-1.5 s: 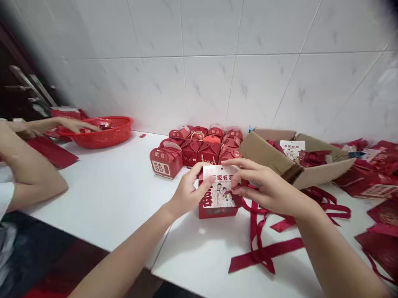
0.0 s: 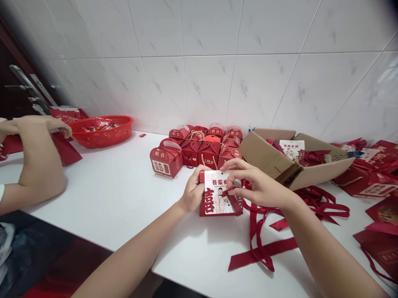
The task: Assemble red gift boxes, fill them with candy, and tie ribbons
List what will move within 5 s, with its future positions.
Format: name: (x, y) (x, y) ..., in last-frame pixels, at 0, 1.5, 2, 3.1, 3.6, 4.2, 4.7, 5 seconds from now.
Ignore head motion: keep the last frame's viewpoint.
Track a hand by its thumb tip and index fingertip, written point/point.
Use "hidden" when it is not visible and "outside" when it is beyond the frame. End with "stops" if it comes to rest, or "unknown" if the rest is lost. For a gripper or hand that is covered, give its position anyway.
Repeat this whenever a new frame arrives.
dark red handle strap: (233, 200) (229, 193) (226, 192) (219, 188) (218, 189) (221, 193) stops
right hand: (232, 190)/(232, 194) (229, 181)/(230, 186) (229, 177)/(227, 180) (225, 173)/(227, 177) (228, 176)/(231, 179) (229, 179)/(228, 184) (228, 183)/(230, 186) (226, 181)/(229, 186)

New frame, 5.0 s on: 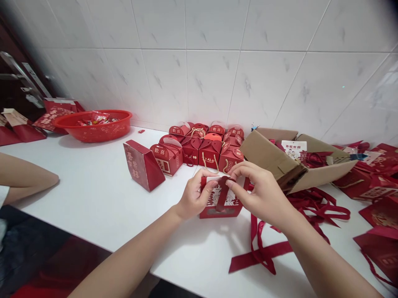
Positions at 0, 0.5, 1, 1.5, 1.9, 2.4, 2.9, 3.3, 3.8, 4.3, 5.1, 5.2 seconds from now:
red window gift box with white illustrated card: (220, 199) (220, 198) (223, 202) (222, 200) (213, 177) (198, 168) (195, 167) (214, 209) (216, 205) (214, 201) (210, 200) (209, 200)
dark red handle strap: (223, 194) (221, 191) (229, 201) (230, 201) hidden hidden hidden (223, 205) (230, 196) (221, 192) hidden hidden
left hand: (215, 182)/(216, 180) (214, 180)/(215, 179) (220, 194)/(219, 187) (219, 200)/(221, 195) (213, 195)/(216, 200) (213, 200)/(214, 208) (212, 200)/(215, 208) (216, 188)/(216, 184) (215, 196)/(220, 184) (211, 190)/(215, 178) (206, 190)/(214, 192) (207, 190)/(214, 192)
right hand: (230, 181)/(234, 186) (230, 177)/(231, 181) (235, 191)/(235, 194) (238, 196)/(241, 205) (231, 192)/(233, 204) (234, 196)/(228, 205) (233, 193)/(233, 204) (230, 187)/(229, 192) (230, 186)/(232, 185) (222, 181)/(222, 181) (225, 191)/(215, 198) (225, 191)/(214, 198)

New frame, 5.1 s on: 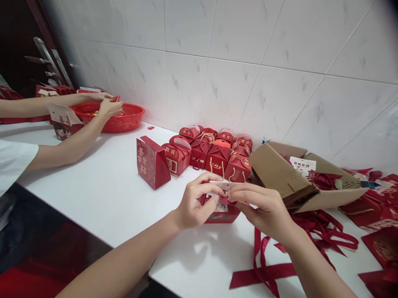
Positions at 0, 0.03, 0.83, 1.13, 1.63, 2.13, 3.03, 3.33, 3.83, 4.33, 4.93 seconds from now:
red window gift box with white illustrated card: (222, 206) (222, 206) (221, 205) (221, 203) (223, 201) (221, 203) (223, 206) (226, 205) (224, 204) (231, 205) (276, 194)
dark red handle strap: hidden hidden hidden (237, 199) (238, 197) (224, 204) (229, 200) (229, 193) (215, 187) (220, 171) (263, 181)
left hand: (218, 195)/(226, 199) (219, 196)/(226, 199) (223, 191)/(226, 193) (221, 187)/(220, 173) (224, 186)/(217, 180) (221, 185)/(217, 182) (222, 198)/(220, 187) (233, 201)/(218, 179) (205, 192)/(201, 196) (206, 156)/(210, 167) (263, 171)/(290, 167)
right hand: (238, 199)/(229, 205) (238, 199)/(228, 205) (233, 198)/(230, 201) (240, 192)/(243, 192) (247, 188)/(249, 187) (229, 193)/(231, 195) (230, 190)/(233, 187) (231, 188)/(237, 192) (235, 184)/(243, 190) (240, 188)/(247, 193) (291, 210)/(297, 210)

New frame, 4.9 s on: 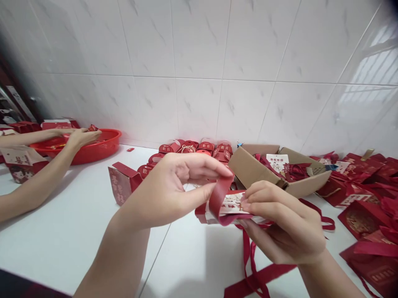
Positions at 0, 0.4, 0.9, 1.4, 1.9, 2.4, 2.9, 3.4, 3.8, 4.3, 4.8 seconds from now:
red window gift box with white illustrated card: (231, 207) (230, 208) (230, 209) (228, 205) (237, 203) (241, 187) (243, 188) (243, 187) (243, 190) (240, 192) (231, 196)
dark red handle strap: (218, 197) (225, 202) (228, 208) (232, 211) (229, 222) (227, 199) (227, 200) (227, 200) (228, 199) (227, 191) (231, 179)
left hand: (217, 187)/(235, 180) (231, 197)/(245, 198) (226, 198)/(248, 202) (232, 198)/(256, 203) (218, 211)/(252, 218) (226, 189)/(239, 196) (221, 191)/(237, 199) (219, 191)/(237, 197) (219, 191)/(235, 196) (219, 190)/(236, 187) (224, 185)/(231, 173)
right hand: (247, 219)/(245, 221) (244, 216)/(241, 219) (244, 216)/(242, 217) (247, 212)/(246, 213) (250, 215)/(250, 217) (246, 193)/(245, 192) (246, 192)/(244, 192) (247, 193)/(247, 195) (244, 192)/(246, 197) (245, 191)/(247, 193) (237, 189)/(236, 181)

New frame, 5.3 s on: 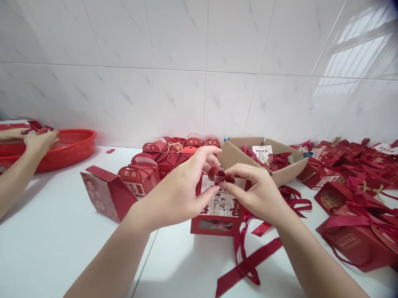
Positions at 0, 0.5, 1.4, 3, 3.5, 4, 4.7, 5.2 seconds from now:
red window gift box with white illustrated card: (218, 207) (220, 213) (215, 212) hidden hidden outside hidden hidden
dark red handle strap: (219, 176) (215, 187) (213, 191) hidden hidden hidden hidden hidden
red tapered gift box with gold lettering: (108, 194) (108, 194) (108, 194) (108, 194) (108, 194) (108, 194) (108, 194) (116, 204)
left hand: (216, 186)/(222, 154) (206, 196)/(203, 175) (203, 195)/(194, 206) (194, 196)/(191, 171) (201, 204)/(202, 182) (205, 208)/(210, 189) unknown
right hand: (223, 183)/(217, 183) (221, 190)/(214, 189) (219, 192)/(216, 194) unknown

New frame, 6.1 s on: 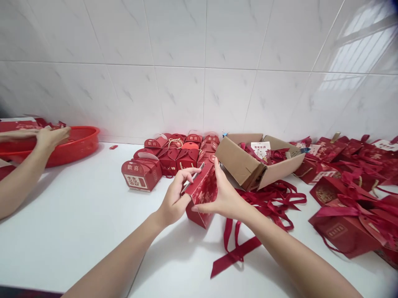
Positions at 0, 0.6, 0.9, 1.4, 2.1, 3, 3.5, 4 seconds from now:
red tapered gift box with gold lettering: (202, 195) (207, 201) (208, 212) (204, 207) (203, 207) (211, 223) (216, 196) (218, 193)
left hand: (192, 191)/(192, 185) (189, 216)/(210, 217) (189, 234)/(214, 226) (184, 233)/(210, 198) (182, 208)/(204, 185) (204, 198)/(206, 205) (209, 177)/(216, 186) (177, 112)/(157, 115)
right hand: (193, 210)/(217, 157) (205, 230)/(230, 178) (198, 265)/(228, 201) (202, 275)/(205, 207) (223, 218)/(222, 214) (224, 233)/(217, 204) (226, 197)/(224, 179) (216, 170)/(213, 163)

